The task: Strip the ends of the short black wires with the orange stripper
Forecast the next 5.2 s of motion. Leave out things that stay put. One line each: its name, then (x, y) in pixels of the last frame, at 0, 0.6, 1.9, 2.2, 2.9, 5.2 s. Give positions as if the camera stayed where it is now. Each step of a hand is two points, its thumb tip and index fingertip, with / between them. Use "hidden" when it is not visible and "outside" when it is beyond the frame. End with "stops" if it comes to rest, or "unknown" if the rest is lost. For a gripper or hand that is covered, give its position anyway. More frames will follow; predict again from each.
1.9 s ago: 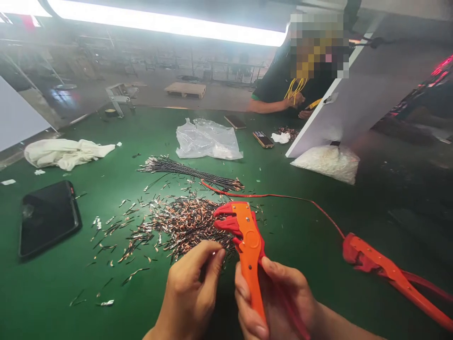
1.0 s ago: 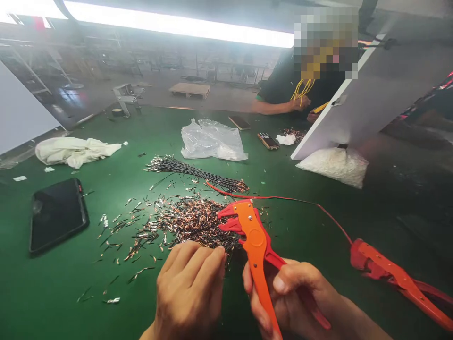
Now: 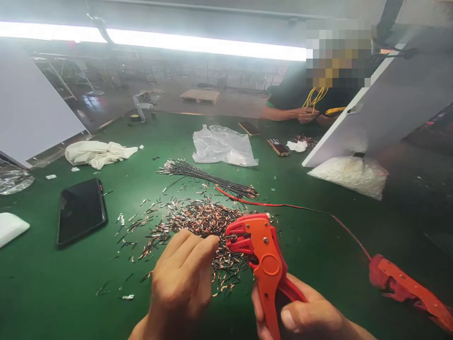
orange wire stripper: (270, 267) (273, 276) hidden (276, 279) (274, 282) (287, 248)
short black wires: (222, 242) (226, 246) (223, 251) (223, 247) (224, 255) hidden
left hand: (209, 246)/(219, 244) (205, 254)/(224, 250) (213, 250)/(220, 258) (215, 249)/(222, 259) (228, 246)/(213, 282) (213, 246)/(216, 258)
right hand: (284, 326)/(258, 320) (284, 337)/(264, 327) unknown

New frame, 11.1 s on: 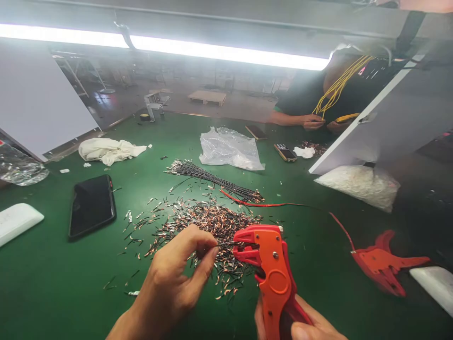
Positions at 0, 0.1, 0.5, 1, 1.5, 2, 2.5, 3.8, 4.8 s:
orange wire stripper: hidden hidden (280, 286) (278, 258) (268, 254) stops
short black wires: (221, 246) (224, 246) (227, 257) (235, 261) (242, 265) (249, 268) (251, 272) (255, 284) (249, 273)
left hand: (209, 249)/(215, 256) (211, 250)/(217, 257) (216, 258)/(222, 270) (209, 243)/(213, 252) (223, 247)/(224, 262) (232, 272)/(246, 289) (238, 276)/(249, 291) (242, 292)/(249, 321) (241, 282)/(255, 294)

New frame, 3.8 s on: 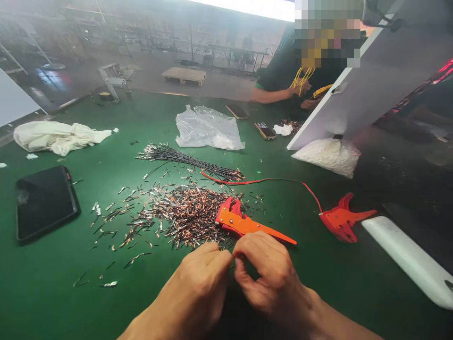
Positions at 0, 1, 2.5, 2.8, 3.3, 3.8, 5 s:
orange wire stripper: (248, 227) (248, 227) (243, 230) (246, 243) (249, 250) (246, 255) (252, 250)
short black wires: (233, 256) (227, 247) (197, 221) (198, 227) (200, 232) (196, 241) (197, 238)
left hand: (221, 265)/(228, 289) (220, 256)/(233, 264) (180, 229)/(192, 230) (185, 230)/(194, 233) (192, 232)/(199, 241) (185, 236)/(195, 250) (189, 233)/(191, 250)
right hand: (244, 255)/(237, 267) (240, 250)/(229, 249) (259, 283)/(236, 257) (266, 288)/(232, 271) (261, 280)/(234, 276) (254, 295)/(238, 295) (256, 274)/(247, 300)

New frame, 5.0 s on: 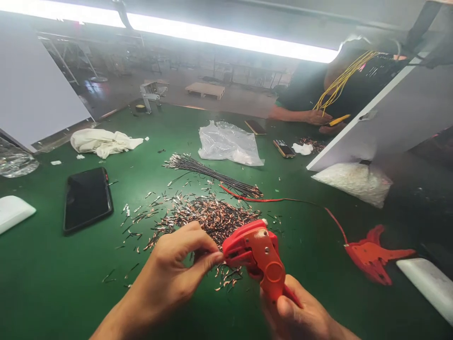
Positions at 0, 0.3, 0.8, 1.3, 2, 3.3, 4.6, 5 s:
orange wire stripper: (274, 273) (281, 266) (272, 257) (267, 264) (265, 283) (271, 290) (283, 243) (270, 235)
short black wires: (223, 253) (221, 239) (220, 230) (221, 243) (220, 249) (216, 260) hidden hidden
left hand: (215, 247)/(218, 264) (212, 237)/(217, 249) (208, 234)/(217, 240) (212, 241)/(214, 260) (220, 246)/(209, 262) (211, 263)/(201, 273) (216, 237)/(213, 252) (218, 244)/(226, 252)
right hand: (280, 301)/(266, 328) (300, 303)/(261, 310) (283, 290)/(246, 284) (275, 311)/(243, 300) outside/(255, 325) outside (272, 264)/(270, 258) (271, 251)/(283, 232)

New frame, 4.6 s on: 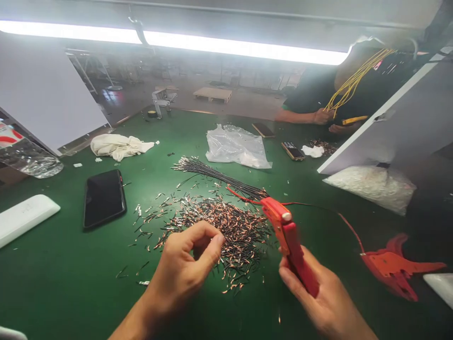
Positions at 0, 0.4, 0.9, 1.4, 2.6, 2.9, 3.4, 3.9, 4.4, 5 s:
orange wire stripper: (293, 247) (278, 239) stops
short black wires: hidden hidden (251, 256) (250, 257) (246, 274) (251, 257) (253, 261) (255, 264) (258, 268) (257, 271)
left hand: (224, 238)/(221, 253) (226, 245)/(234, 254) (238, 261)/(249, 261) (242, 263)/(250, 271) (242, 270)/(240, 298) (240, 260)/(253, 267) (237, 261)/(247, 264) (230, 262)/(244, 258) (242, 273)/(255, 270) (245, 275)/(253, 289)
right hand: (281, 269)/(279, 263) (280, 255)/(293, 237) (262, 254)/(257, 258) (257, 255)/(252, 262) (272, 243)/(269, 249) (259, 251)/(248, 247) unknown

